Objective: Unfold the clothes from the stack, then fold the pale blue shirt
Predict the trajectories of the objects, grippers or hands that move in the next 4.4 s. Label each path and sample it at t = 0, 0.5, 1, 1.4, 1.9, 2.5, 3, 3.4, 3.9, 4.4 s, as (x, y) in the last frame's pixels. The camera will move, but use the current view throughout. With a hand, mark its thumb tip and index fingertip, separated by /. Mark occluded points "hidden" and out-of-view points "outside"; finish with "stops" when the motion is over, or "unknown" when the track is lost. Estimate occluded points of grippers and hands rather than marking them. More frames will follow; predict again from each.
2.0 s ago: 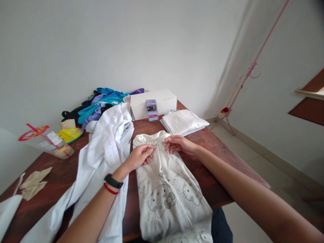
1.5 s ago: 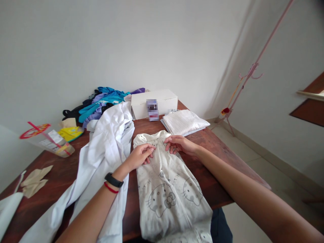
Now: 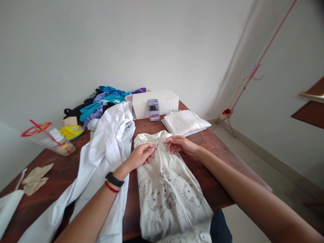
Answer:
cream cat-print shirt: (171, 190) (171, 190) (171, 189) (171, 190) (166, 184) (149, 198) (157, 201) (158, 204) (155, 211) (142, 213)
left hand: (156, 149)/(156, 150) (156, 149)/(156, 150) (158, 151)/(156, 152) (162, 163)/(154, 163) (151, 159)/(144, 163) (91, 184)/(90, 187) (148, 209)/(153, 183) (141, 195)/(152, 179) (113, 181)/(116, 169) unknown
right hand: (169, 140)/(166, 143) (169, 140)/(165, 144) (169, 140)/(165, 143) (169, 140)/(165, 144) (165, 143)/(166, 146) (163, 148)/(165, 148) (163, 149)/(165, 149) (157, 169)/(153, 164) (160, 158)/(174, 161) (164, 150)/(172, 152)

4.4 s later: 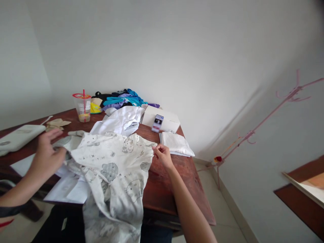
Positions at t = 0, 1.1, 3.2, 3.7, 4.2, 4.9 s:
cream cat-print shirt: (117, 179) (122, 184) hidden (135, 173) (116, 179) (135, 181)
right hand: (153, 147)/(156, 153) (141, 156)/(142, 156) unknown

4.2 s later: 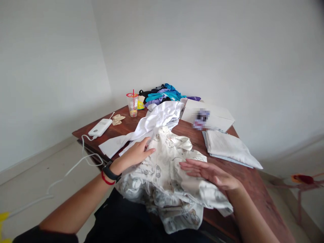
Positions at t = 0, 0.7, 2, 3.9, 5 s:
cream cat-print shirt: (167, 175) (176, 180) (190, 176) hidden (143, 134)
right hand: (213, 173)/(189, 158) (204, 159)/(205, 153) (215, 150)/(209, 142) (185, 159)/(180, 154) (185, 160)/(180, 155)

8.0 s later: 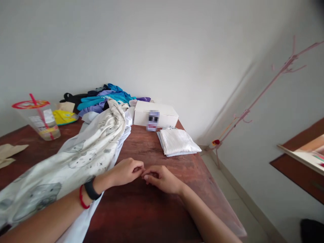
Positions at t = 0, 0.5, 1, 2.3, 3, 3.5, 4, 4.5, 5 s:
left hand: (145, 168)/(141, 174) (143, 165)/(145, 170) (142, 163)/(146, 168) (143, 157)/(146, 163) (143, 157)/(147, 162) (140, 158)/(143, 163) (140, 161)/(142, 165) (139, 150)/(144, 154) (140, 152)/(143, 157)
right hand: (144, 178)/(142, 180) (146, 174)/(142, 169) (148, 173)/(142, 167) (155, 169)/(144, 161) (159, 160)/(143, 159) (153, 166)/(141, 160) (159, 159)/(142, 162) (161, 159)/(143, 161) (164, 156)/(144, 159)

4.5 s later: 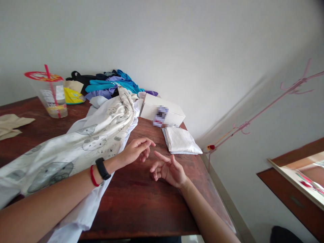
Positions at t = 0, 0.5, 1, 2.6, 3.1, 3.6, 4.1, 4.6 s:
white pinstriped shirt: (181, 140) (181, 140) (181, 140) (169, 146) (160, 168) (160, 176) (157, 177) (152, 181)
left hand: (153, 142)/(154, 147) (152, 144)/(153, 149) (151, 143)/(147, 149) unknown
right hand: (171, 154)/(152, 153) (175, 152)/(153, 152) (167, 150)/(170, 155) (186, 158)/(183, 146) (173, 149)/(169, 147) (171, 148)/(164, 144) (169, 150)/(160, 145) (167, 152)/(159, 147)

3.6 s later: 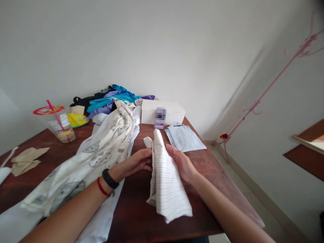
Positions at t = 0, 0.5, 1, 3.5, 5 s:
white pinstriped shirt: (166, 179) (163, 181) (159, 185) (166, 194) (169, 204)
left hand: (152, 152)/(160, 153) (154, 160)/(160, 151) (156, 166)/(158, 162) unknown
right hand: (173, 148)/(166, 146) (171, 151)/(162, 148) (170, 153)/(162, 150) (184, 143)/(186, 148) (168, 164)/(164, 164)

